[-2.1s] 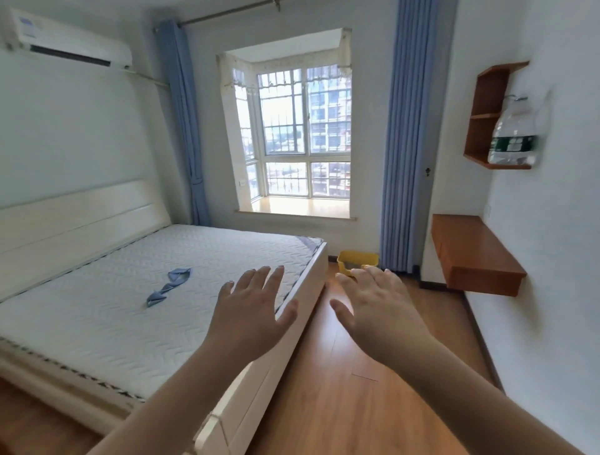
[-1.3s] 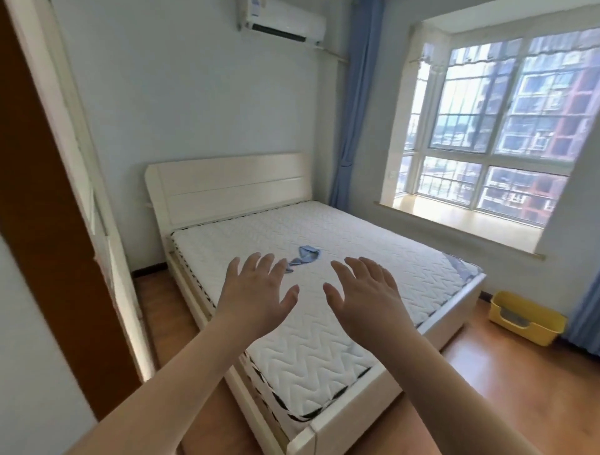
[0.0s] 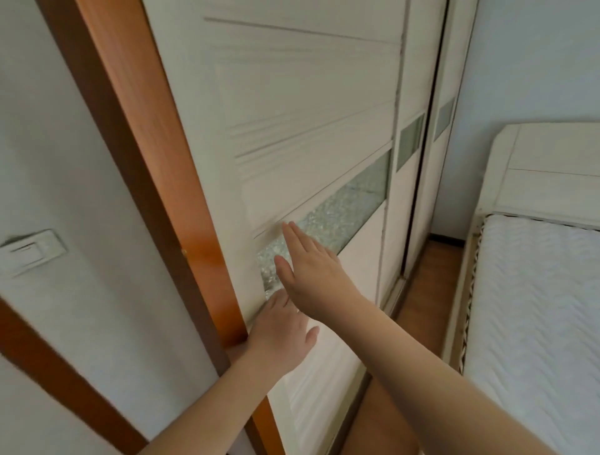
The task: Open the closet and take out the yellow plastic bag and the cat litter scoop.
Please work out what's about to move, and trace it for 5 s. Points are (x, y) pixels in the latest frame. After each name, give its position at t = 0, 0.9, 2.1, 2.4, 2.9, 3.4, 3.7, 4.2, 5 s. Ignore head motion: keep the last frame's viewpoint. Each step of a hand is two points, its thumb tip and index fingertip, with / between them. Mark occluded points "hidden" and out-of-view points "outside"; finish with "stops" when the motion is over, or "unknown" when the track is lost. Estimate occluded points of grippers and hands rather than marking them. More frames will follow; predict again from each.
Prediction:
white sliding closet door: (328, 206) (337, 210) (371, 206) (387, 198) (400, 178) (412, 164) (417, 172) (377, 324) (377, 324)
left hand: (321, 317)/(314, 282) (322, 330)/(318, 298) (317, 349)/(309, 317) (313, 335)/(298, 290) (333, 288)/(316, 248) (336, 259)/(334, 226) (322, 287)/(320, 254) (304, 334)/(302, 301) (293, 340)/(288, 310)
right hand: (277, 254)/(284, 219) (289, 227)/(299, 200) (245, 237)/(278, 174) (275, 217)/(303, 159) (308, 191)/(333, 151) (335, 176)/(354, 147) (345, 196)/(365, 164) (336, 266)/(336, 236) (311, 312)/(306, 291)

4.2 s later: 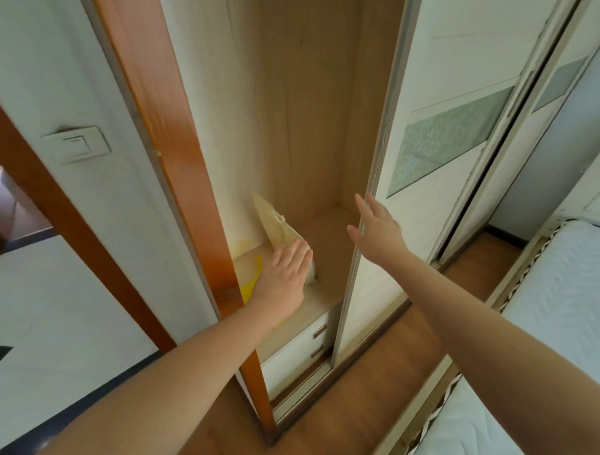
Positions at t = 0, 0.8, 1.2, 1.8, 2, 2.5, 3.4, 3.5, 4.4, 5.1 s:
yellow plastic bag: (250, 289) (250, 289) (250, 289) (250, 289) (250, 289) (260, 290) (308, 281) (312, 292) (338, 290) (331, 372)
gray-blue slotted litter scoop: (272, 290) (272, 290) (272, 290) (272, 290) (272, 290) (276, 290) (314, 289) (321, 294) (370, 298) (411, 394)
left hand: (299, 283)/(306, 251) (288, 285)/(291, 256) (295, 274)/(289, 255) (277, 313)/(260, 303) (264, 320)/(244, 314) (256, 330)/(256, 327) (299, 317)/(302, 309) (307, 326)/(303, 315) (333, 304)/(334, 285) (360, 340)/(357, 344)
right hand: (350, 224)/(360, 193) (316, 265)/(318, 244) (303, 272)/(296, 254) (285, 313)/(278, 304) (280, 312)/(276, 303) (284, 307)/(288, 301) (329, 311)/(325, 303) (336, 319)/(333, 309) (370, 328)/(376, 320) (409, 437)/(398, 426)

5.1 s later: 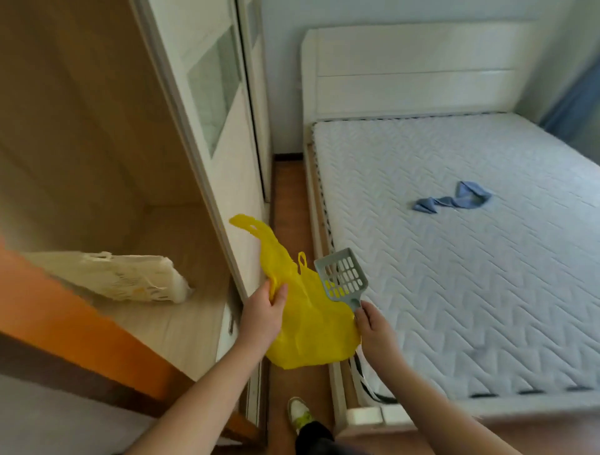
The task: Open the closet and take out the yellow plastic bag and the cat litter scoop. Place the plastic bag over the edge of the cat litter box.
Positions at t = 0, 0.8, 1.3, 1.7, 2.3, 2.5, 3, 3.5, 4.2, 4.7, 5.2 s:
yellow plastic bag: (305, 314) outside outside hidden outside outside outside outside outside outside outside
gray-blue slotted litter scoop: (343, 281) outside hidden hidden hidden hidden hidden outside hidden hidden outside
left hand: (286, 283)/(287, 288) outside/(576, 416) outside outside outside outside outside outside outside outside outside
right hand: (358, 308)/(348, 309) outside outside outside outside outside outside outside outside outside outside

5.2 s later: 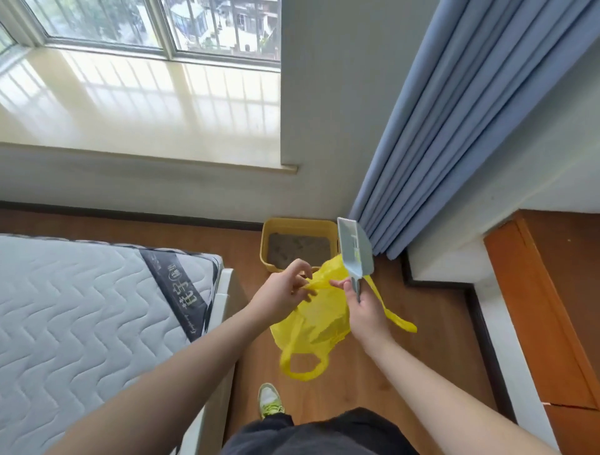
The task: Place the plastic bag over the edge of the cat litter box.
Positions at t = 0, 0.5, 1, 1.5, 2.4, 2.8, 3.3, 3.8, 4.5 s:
yellow plastic bag: (317, 314) (332, 259) (344, 237) (341, 224) (303, 268) (308, 280) (300, 293) (295, 299) (288, 292)
gray-blue slotted litter scoop: (355, 251) (387, 214) (368, 197) (383, 188) (332, 234) (323, 256) (312, 267) (303, 287) (295, 314)
left hand: (308, 289)/(310, 281) (328, 250)/(338, 252) (345, 219)/(356, 213) (295, 205)/(302, 209) (262, 273)/(266, 269) (280, 290)/(289, 275) (284, 308)/(294, 286) (279, 309)/(288, 283) (276, 307)/(284, 293)
right hand: (347, 281)/(333, 284) (382, 240)/(373, 238) (362, 227)/(369, 207) (392, 223)/(390, 216) (348, 253)/(346, 258) (326, 283)/(325, 269) (314, 283)/(309, 278) (312, 295)/(311, 297) (306, 301)/(303, 301)

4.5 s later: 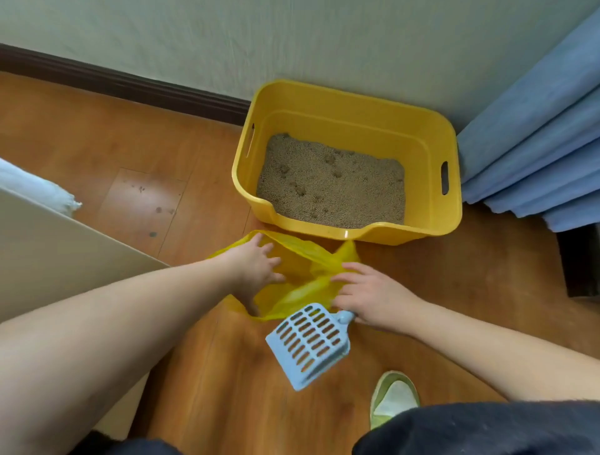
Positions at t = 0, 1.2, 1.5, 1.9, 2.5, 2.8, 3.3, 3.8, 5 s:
yellow plastic bag: (298, 277) (295, 286) (305, 305) (308, 294) (308, 281) (312, 274) (318, 284) (311, 288) (317, 280)
gray-blue slotted litter scoop: (312, 342) (286, 319) (300, 325) (319, 283) (332, 253) (335, 243) (338, 271) (329, 257) (338, 249)
left hand: (261, 315)/(287, 275) (258, 311)/(297, 290) (243, 328)/(271, 297) (268, 264)/(246, 246) (249, 245)/(257, 232) (255, 240)/(258, 213) (276, 225)/(268, 222) (279, 275)/(292, 230) (267, 294)/(256, 294)
right hand: (346, 312)/(339, 307) (313, 316)/(307, 306) (326, 328)/(339, 320) (342, 298)/(355, 302) (348, 277)/(364, 296) (350, 267)/(356, 276) (362, 283)/(352, 284) (343, 281)/(334, 278) (376, 257)/(365, 258)

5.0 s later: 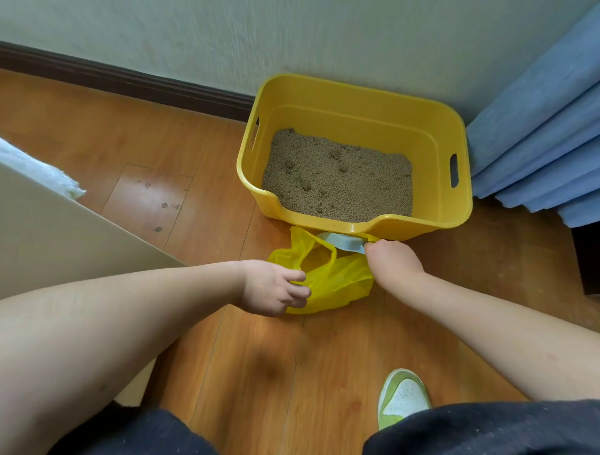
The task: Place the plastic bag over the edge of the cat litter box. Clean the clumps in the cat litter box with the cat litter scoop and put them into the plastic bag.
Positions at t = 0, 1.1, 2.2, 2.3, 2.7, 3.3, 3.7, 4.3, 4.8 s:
yellow plastic bag: (323, 275) (310, 297) (310, 273) stops
gray-blue slotted litter scoop: (345, 243) (354, 275) (354, 196) (383, 158) (384, 165) (356, 165) (340, 168) (358, 168) (351, 180)
brown litter clumps: (338, 160) (338, 160) (338, 160) (338, 160) (338, 160) (338, 160) (331, 162) (351, 167) (345, 179)
left hand: (273, 288)/(261, 288) (252, 291)/(261, 243) (290, 236)/(281, 231) (302, 222)/(294, 219) (277, 165)/(264, 142) (283, 167)/(271, 132) stops
right hand: (384, 251)/(373, 252) (393, 264)/(386, 265) (382, 222)/(385, 222) (404, 192)/(406, 197) (414, 178)/(408, 180) (375, 164)/(373, 168) (355, 178)/(351, 183) (387, 181)/(380, 185) (386, 187)/(380, 188)

